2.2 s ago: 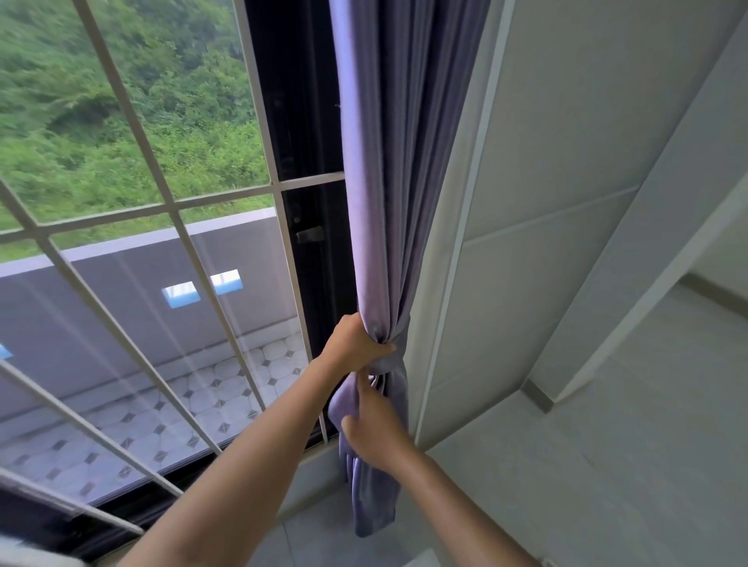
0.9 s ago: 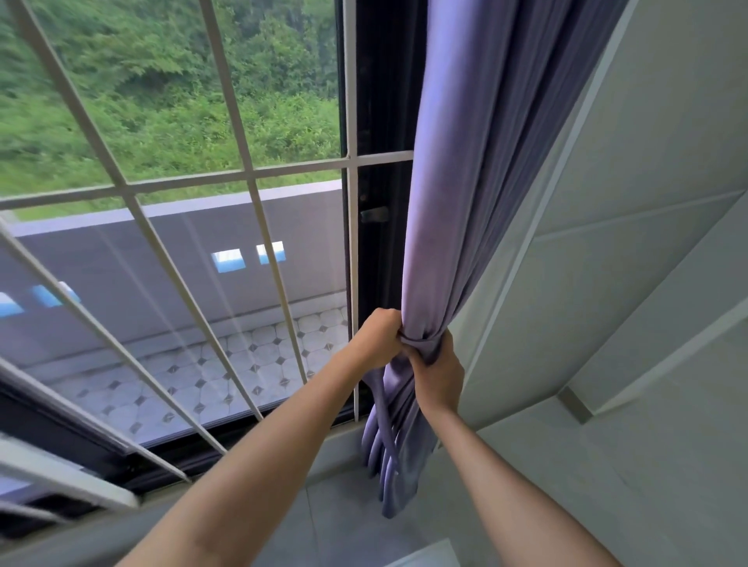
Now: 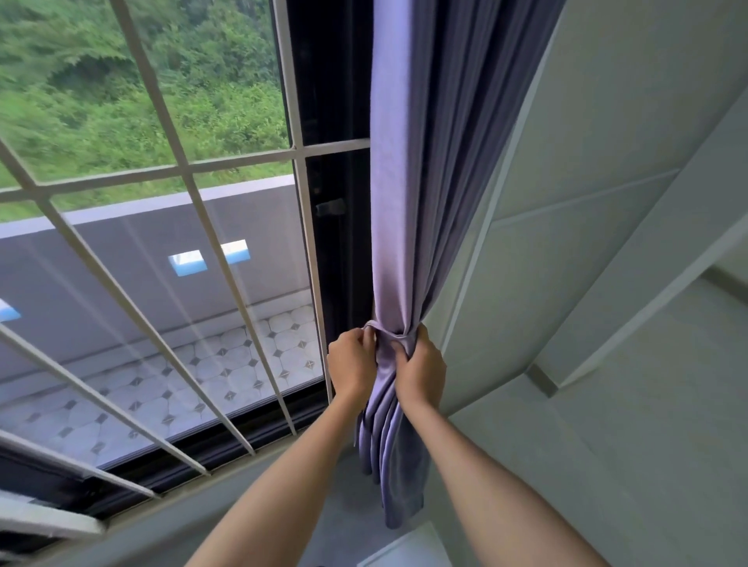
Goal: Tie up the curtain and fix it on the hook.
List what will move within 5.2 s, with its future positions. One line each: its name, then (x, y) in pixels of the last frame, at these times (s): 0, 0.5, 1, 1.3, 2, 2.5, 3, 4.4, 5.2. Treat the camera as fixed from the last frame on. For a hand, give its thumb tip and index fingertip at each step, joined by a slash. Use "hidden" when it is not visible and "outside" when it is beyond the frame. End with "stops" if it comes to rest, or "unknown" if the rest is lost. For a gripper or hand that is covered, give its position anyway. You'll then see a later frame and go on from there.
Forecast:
purple curtain: (421, 216) (441, 212) (434, 214) (416, 213) (425, 203) (420, 205) (404, 211) (412, 201) (423, 193)
purple fabric tieback: (392, 336) (408, 341) (406, 348) (400, 338) (405, 340) (432, 314) (448, 324) (425, 349) (456, 342)
left hand: (365, 327)/(368, 354) (403, 349)/(417, 330) (429, 350)/(411, 350) (409, 340)/(395, 350) (407, 345)/(402, 340) (397, 348)/(390, 343) (396, 348)/(389, 337) (394, 345)/(388, 333) (394, 350)/(390, 342)
right hand: (398, 338)/(410, 325) (408, 339)/(415, 337) (402, 369)/(409, 356) (408, 360)/(409, 336) (410, 319)/(404, 318) (422, 320)/(421, 305) (461, 349)/(468, 335) (426, 317)/(416, 314) (420, 307)/(426, 312)

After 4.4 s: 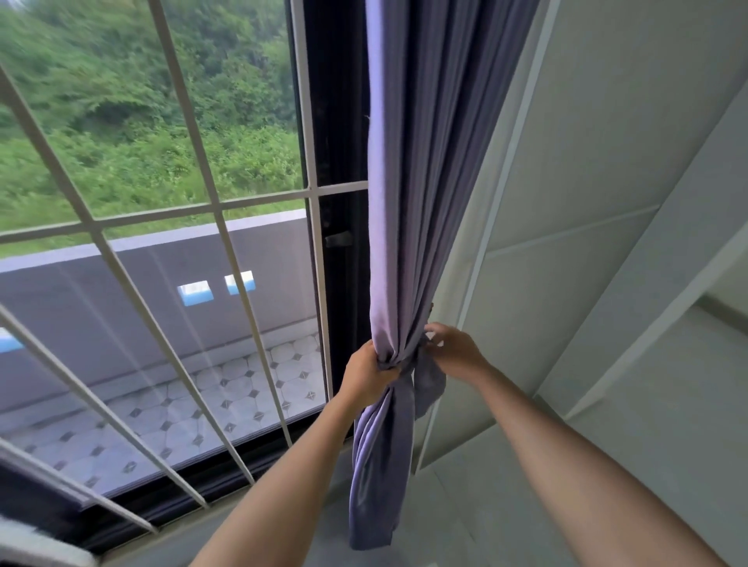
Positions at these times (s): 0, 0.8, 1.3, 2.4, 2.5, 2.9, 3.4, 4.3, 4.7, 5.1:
purple curtain: (413, 234) (422, 226) (415, 229) (408, 250) (405, 249) (409, 251) (409, 250) (386, 255) (372, 242) (375, 239)
purple fabric tieback: (427, 372) (455, 364) (449, 386) (397, 428) (395, 422) (396, 393) (389, 380) (403, 375) (407, 370) (404, 366)
left hand: (397, 367)/(391, 356) (397, 372)/(393, 365) (392, 374)/(392, 360) (419, 396)/(399, 397) (408, 391)/(393, 397) (384, 397)/(377, 391) (370, 381)/(370, 382) (384, 384)/(399, 364) (395, 383)/(402, 371) (413, 379)/(408, 366)
right hand: (427, 341)/(418, 338) (421, 332)/(426, 336) (424, 357)/(429, 366) (407, 395)/(409, 400) (409, 391)/(410, 402) (391, 398)/(401, 361) (397, 383)/(400, 376) (397, 380)/(409, 370) (399, 384)/(411, 363) (402, 380)/(401, 378)

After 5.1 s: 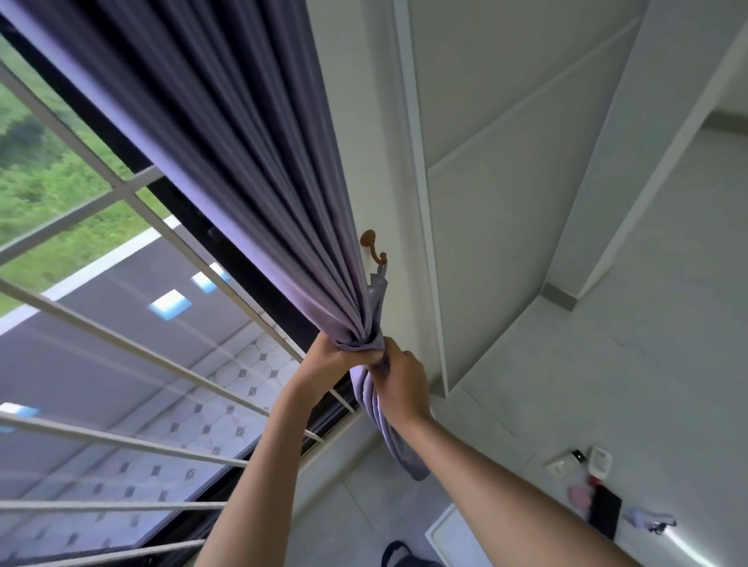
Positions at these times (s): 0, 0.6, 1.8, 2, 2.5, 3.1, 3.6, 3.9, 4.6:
purple curtain: (280, 205) (280, 195) (300, 196) (292, 196) (289, 199) (293, 201) (299, 199) (298, 201) (310, 202)
purple fabric tieback: (368, 343) (371, 336) (356, 352) (356, 347) (352, 348) (355, 349) (366, 357) stops
left hand: (380, 357)/(374, 340) (380, 354)/(374, 332) (383, 352)/(359, 330) (379, 348)/(356, 327) (377, 347)/(352, 326) (379, 348)/(356, 329) (378, 383)/(349, 351) (357, 374)/(359, 384) (370, 375)/(365, 380)
right hand: (373, 356)/(373, 351) (379, 314)/(367, 308) (386, 256)/(384, 253) (384, 266)/(385, 253) (389, 263)/(391, 256) (385, 252)/(391, 262) (407, 346)/(394, 333) (387, 370)/(398, 384) (395, 366)/(396, 371)

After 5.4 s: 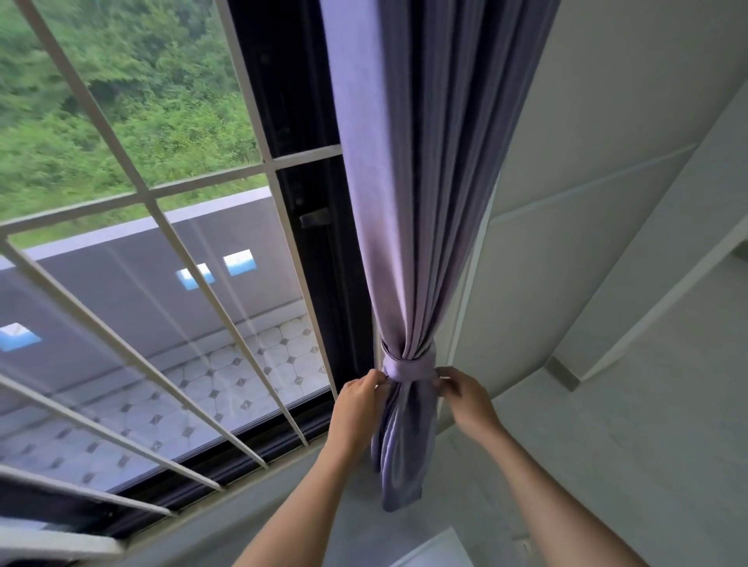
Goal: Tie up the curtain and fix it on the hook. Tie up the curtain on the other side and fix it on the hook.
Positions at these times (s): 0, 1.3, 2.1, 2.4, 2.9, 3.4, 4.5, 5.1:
purple curtain: (417, 216) (416, 207) (420, 219) (421, 214) (400, 207) (400, 207) hidden hidden
left hand: (383, 383)/(381, 388) (396, 399)/(392, 388) (386, 390)/(384, 399) (382, 393)/(382, 403) (351, 478)/(356, 468) outside unknown
right hand: (436, 384)/(430, 383) (427, 391)/(423, 396) (420, 390)/(421, 395) (421, 395)/(419, 402) (397, 466)/(397, 458) outside unknown

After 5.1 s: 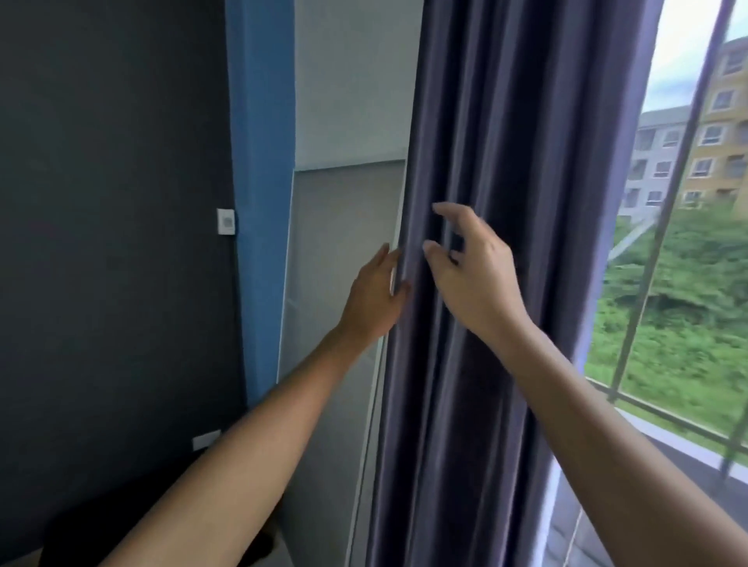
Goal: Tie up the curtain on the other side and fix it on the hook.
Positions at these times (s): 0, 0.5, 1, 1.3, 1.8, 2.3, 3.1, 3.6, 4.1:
purple curtain: (508, 269) (491, 249) (508, 259) (528, 259) (514, 310) (511, 339) (517, 348) (481, 333) (504, 348)
left hand: (406, 280)/(398, 245) (434, 239)/(410, 209) (425, 322)/(429, 304) (418, 344)/(417, 350) (402, 368)/(416, 359) (397, 377)/(409, 363) (398, 388)/(419, 386) (399, 379)/(414, 369) (397, 374)/(413, 366)
right hand: (431, 241)/(437, 204) (426, 216)/(455, 171) (435, 337)/(464, 303) (442, 391)/(451, 365) (427, 427)/(434, 421) (410, 469)/(422, 456) (388, 482)/(405, 466) (436, 317)/(461, 287) (435, 422)/(448, 394)

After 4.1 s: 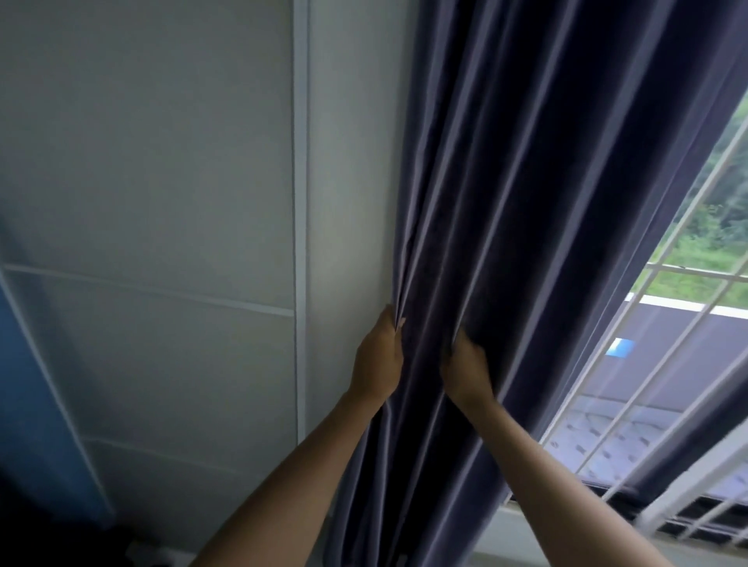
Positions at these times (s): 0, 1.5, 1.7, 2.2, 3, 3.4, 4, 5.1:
purple curtain: (514, 246) (507, 259) (516, 254) (527, 236) (526, 232) (529, 233) (530, 234) (521, 245)
left hand: (402, 319)/(409, 301) (429, 327)/(420, 305) (432, 328)/(427, 311) (438, 330)/(424, 307) (436, 338)/(439, 347) (430, 339)/(431, 358) (447, 344)/(441, 353) (443, 343)/(439, 359)
right hand: (448, 350)/(446, 314) (551, 238)/(577, 201) (528, 233)/(576, 193) (443, 390)/(437, 380) (425, 395)/(422, 380) (431, 388)/(434, 359) (425, 404)/(420, 395) (431, 406)/(427, 402)

